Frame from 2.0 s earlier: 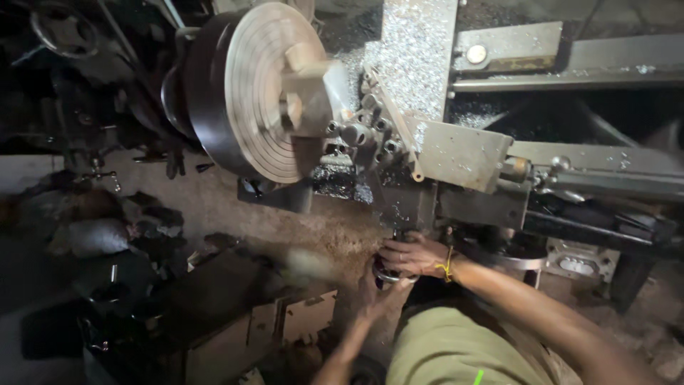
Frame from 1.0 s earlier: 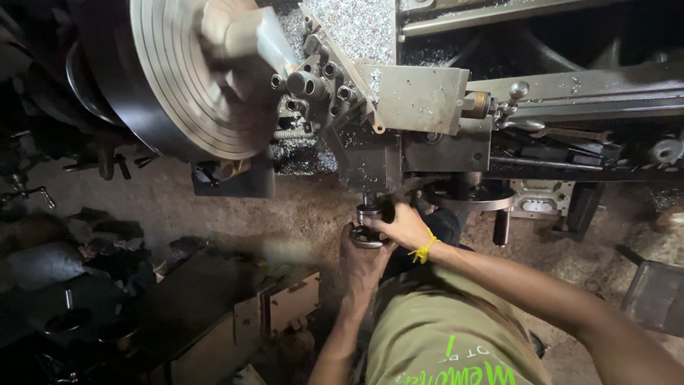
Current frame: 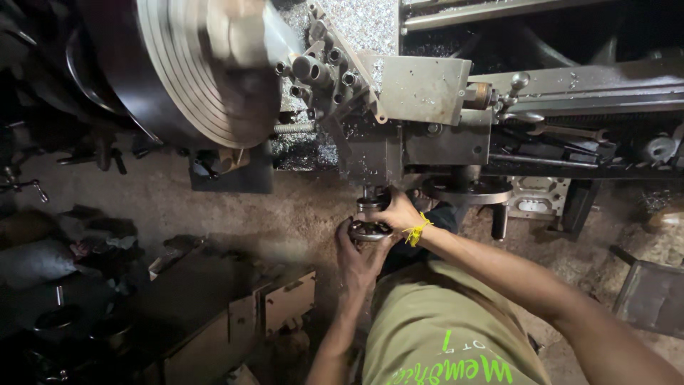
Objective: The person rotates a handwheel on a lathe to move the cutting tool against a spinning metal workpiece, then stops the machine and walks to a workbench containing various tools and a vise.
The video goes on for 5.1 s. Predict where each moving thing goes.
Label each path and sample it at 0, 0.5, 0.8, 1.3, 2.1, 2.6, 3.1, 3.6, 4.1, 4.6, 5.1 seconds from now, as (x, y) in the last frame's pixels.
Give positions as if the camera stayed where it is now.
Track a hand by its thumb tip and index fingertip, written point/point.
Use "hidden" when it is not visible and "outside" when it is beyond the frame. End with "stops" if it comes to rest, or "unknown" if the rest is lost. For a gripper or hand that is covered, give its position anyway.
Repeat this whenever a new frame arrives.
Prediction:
left hand: (388, 241)/(349, 219) (373, 239)/(360, 218) (376, 239)/(360, 219) (381, 240)/(358, 219) (386, 238)/(351, 219) (391, 236)/(352, 220) (385, 238)/(351, 222) (364, 238)/(358, 218) (370, 237)/(362, 222) (374, 236)/(361, 219) (375, 241)/(359, 224)
right hand: (365, 217)/(367, 203) (366, 220)/(369, 196) (367, 219)/(367, 196) (370, 219)/(367, 197) (361, 221)/(371, 199) (361, 220)/(371, 196) (366, 222)/(369, 190) (368, 220)/(369, 189) (369, 220)/(368, 195) (371, 213)/(369, 196) (369, 215)/(382, 191)

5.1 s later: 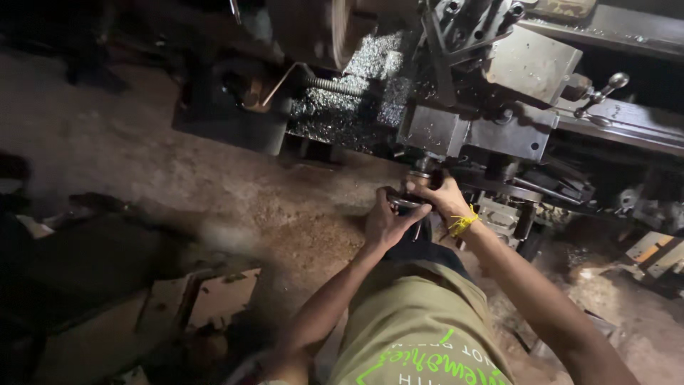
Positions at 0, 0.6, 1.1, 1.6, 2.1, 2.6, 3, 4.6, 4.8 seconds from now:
left hand: (426, 211)/(397, 197) (431, 213)/(394, 195) (431, 215)/(410, 191) (430, 219)/(395, 188) (432, 219)/(398, 190) (436, 217)/(394, 190) (379, 193)/(410, 191) unknown
right hand: (413, 188)/(422, 171) (411, 186)/(417, 176) (413, 187)/(416, 176) (416, 187)/(416, 174) (418, 188)/(420, 175) (460, 193)/(452, 175) (430, 201)/(411, 180) (388, 187)/(385, 180) unknown

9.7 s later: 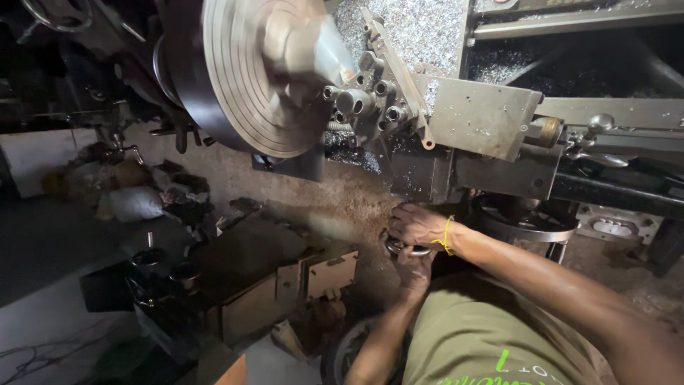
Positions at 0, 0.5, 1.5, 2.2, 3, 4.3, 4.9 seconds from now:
left hand: (430, 242)/(409, 244) (430, 240)/(405, 241) (424, 256)/(388, 234) (415, 257)/(397, 225) (419, 258)/(393, 230) (434, 252)/(388, 230) (421, 255)/(389, 230)
right hand: (408, 236)/(396, 228) (409, 240)/(395, 232) (411, 240)/(396, 234) (412, 254)/(396, 233) (413, 239)/(395, 231) (405, 237)/(396, 230) (406, 238)/(395, 231)

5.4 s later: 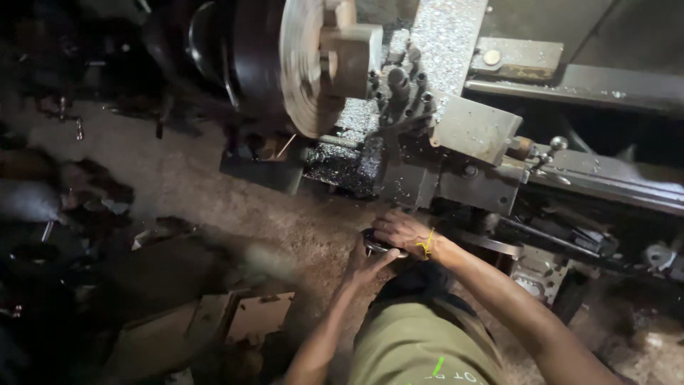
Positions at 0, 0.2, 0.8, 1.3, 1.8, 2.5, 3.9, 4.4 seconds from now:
left hand: (394, 256)/(380, 231) (396, 257)/(385, 237) (403, 256)/(374, 232) (411, 255)/(374, 227) (393, 249)/(375, 228) (384, 252)/(382, 247) (389, 258)/(383, 231) (401, 256)/(374, 233)

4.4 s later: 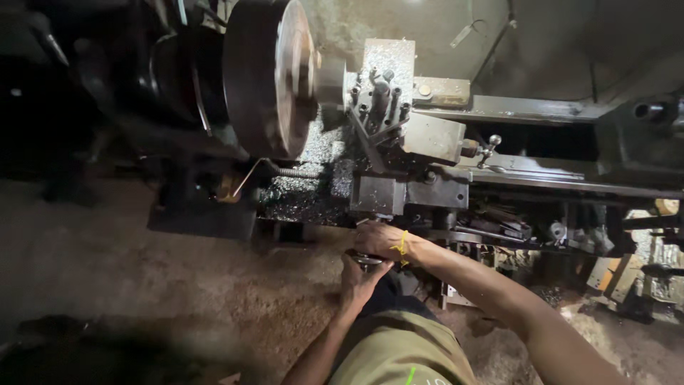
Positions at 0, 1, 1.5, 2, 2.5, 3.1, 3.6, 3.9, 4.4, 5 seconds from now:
left hand: (391, 264)/(355, 252) (396, 266)/(354, 247) (382, 268)/(355, 252) (394, 263)/(364, 246) (402, 255)/(364, 238) (401, 260)/(357, 246) (402, 261)/(357, 246) (401, 262)/(357, 245) (405, 257)/(358, 243) (391, 265)/(347, 249)

